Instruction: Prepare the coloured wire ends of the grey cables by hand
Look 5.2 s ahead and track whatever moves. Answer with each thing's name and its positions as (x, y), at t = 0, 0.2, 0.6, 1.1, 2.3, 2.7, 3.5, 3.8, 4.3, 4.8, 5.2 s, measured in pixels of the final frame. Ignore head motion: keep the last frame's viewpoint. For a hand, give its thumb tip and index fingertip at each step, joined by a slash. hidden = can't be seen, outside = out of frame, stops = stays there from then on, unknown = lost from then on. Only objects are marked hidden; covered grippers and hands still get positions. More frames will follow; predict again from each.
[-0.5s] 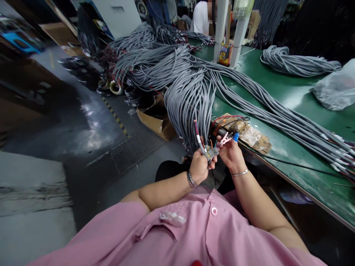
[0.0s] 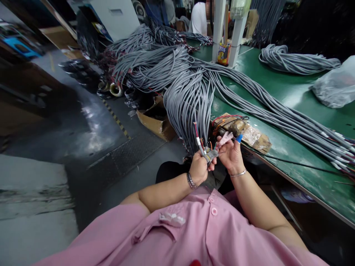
grey cable with coloured wire ends: (201, 148) (200, 150) (208, 159) (200, 157) (197, 154) (199, 154) (198, 148) (205, 146) stops
left hand: (215, 151)/(213, 155) (214, 154)/(211, 158) (221, 167)/(215, 170) (215, 158)/(216, 166) (212, 158)/(213, 164) (214, 157)/(215, 164) (212, 152)/(211, 158) (217, 149)/(216, 155) (216, 148)/(213, 154) (216, 150)/(213, 156) (217, 148)/(216, 154)
right hand: (238, 136)/(225, 137) (232, 142)/(221, 146) (216, 159)/(217, 161) (221, 162)/(221, 158) (216, 154)/(216, 156) (215, 154)/(214, 155) (238, 144)/(229, 148) (230, 137)/(225, 141) (232, 134)/(226, 139) (237, 135)/(224, 141) (231, 135)/(225, 141)

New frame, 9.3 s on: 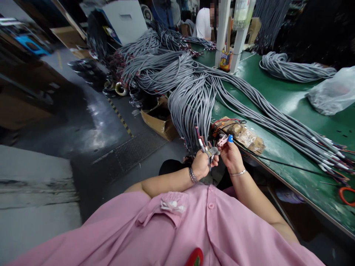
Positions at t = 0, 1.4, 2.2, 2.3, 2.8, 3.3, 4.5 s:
grey cable with coloured wire ends: (204, 147) (204, 165) (187, 164) (194, 167) (206, 170) (204, 169) (199, 155)
left hand: (216, 148)/(217, 152) (211, 178)/(213, 173) (199, 180)/(204, 173) (203, 183)/(209, 177) (208, 187)/(212, 179) (192, 162)/(195, 158) (209, 160)/(208, 163)
right hand: (230, 137)/(225, 140) (216, 170)/(214, 162) (212, 167)/(210, 167) (215, 168)/(213, 165) (206, 177)/(205, 174) (227, 167)/(226, 164) (213, 160)/(215, 161)

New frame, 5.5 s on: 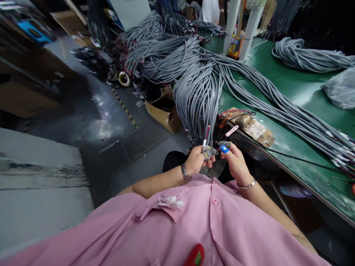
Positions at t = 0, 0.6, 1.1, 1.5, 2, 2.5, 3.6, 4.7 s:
grey cable with coloured wire ends: (205, 146) (207, 148) (206, 146) (210, 148) (207, 144) (213, 136) stops
left hand: (215, 152)/(214, 156) (217, 153)/(215, 160) (216, 151)/(213, 157) (219, 157)/(215, 161) (217, 152)/(215, 157) (222, 144)/(220, 148) stops
right hand: (222, 148)/(220, 146) (218, 149)/(219, 151) (219, 150)/(219, 152) (219, 150)/(220, 144) (238, 139)/(232, 140) (238, 132)/(230, 135) (239, 130)/(231, 132) (241, 128)/(231, 132)

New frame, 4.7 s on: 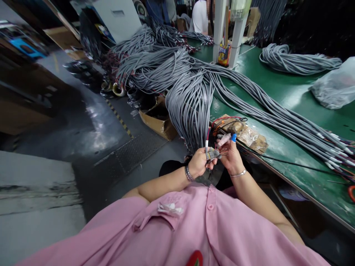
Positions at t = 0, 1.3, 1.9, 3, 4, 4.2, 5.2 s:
grey cable with coloured wire ends: (207, 147) (203, 150) (203, 148) (205, 155) (203, 157) (206, 159) (197, 151)
left hand: (217, 153)/(216, 157) (215, 154)/(215, 156) (213, 150)/(213, 151) (214, 159)/(212, 162) (215, 161)/(213, 165) (217, 165)/(214, 169) (209, 153)/(209, 156)
right hand: (233, 136)/(224, 140) (231, 137)/(224, 139) (228, 137)/(223, 141) (220, 155)/(218, 156) (218, 161)/(217, 160) (215, 160)/(216, 161) (214, 153)/(215, 155)

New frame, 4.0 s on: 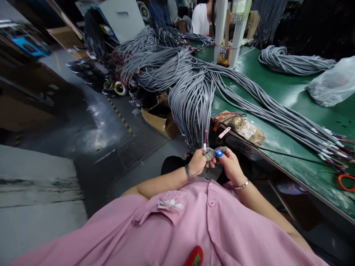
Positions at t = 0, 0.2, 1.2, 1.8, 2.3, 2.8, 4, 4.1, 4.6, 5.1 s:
grey cable with coloured wire ends: (205, 149) (207, 151) (199, 144) (205, 148) (204, 148) (204, 148) (208, 139) stops
left hand: (216, 152)/(215, 157) (218, 156)/(215, 160) (210, 145)/(210, 148) (216, 152)/(212, 159) (214, 152)/(211, 158) (215, 152)/(211, 158) (218, 143)/(218, 147) stops
right hand: (219, 152)/(218, 152) (216, 151)/(217, 153) (215, 146)/(216, 148) (215, 148)/(215, 140) (217, 147)/(217, 141) (215, 148)/(216, 142) (231, 128)/(224, 132) (232, 128)/(224, 132) (229, 131)/(223, 135) (228, 131)/(222, 133)

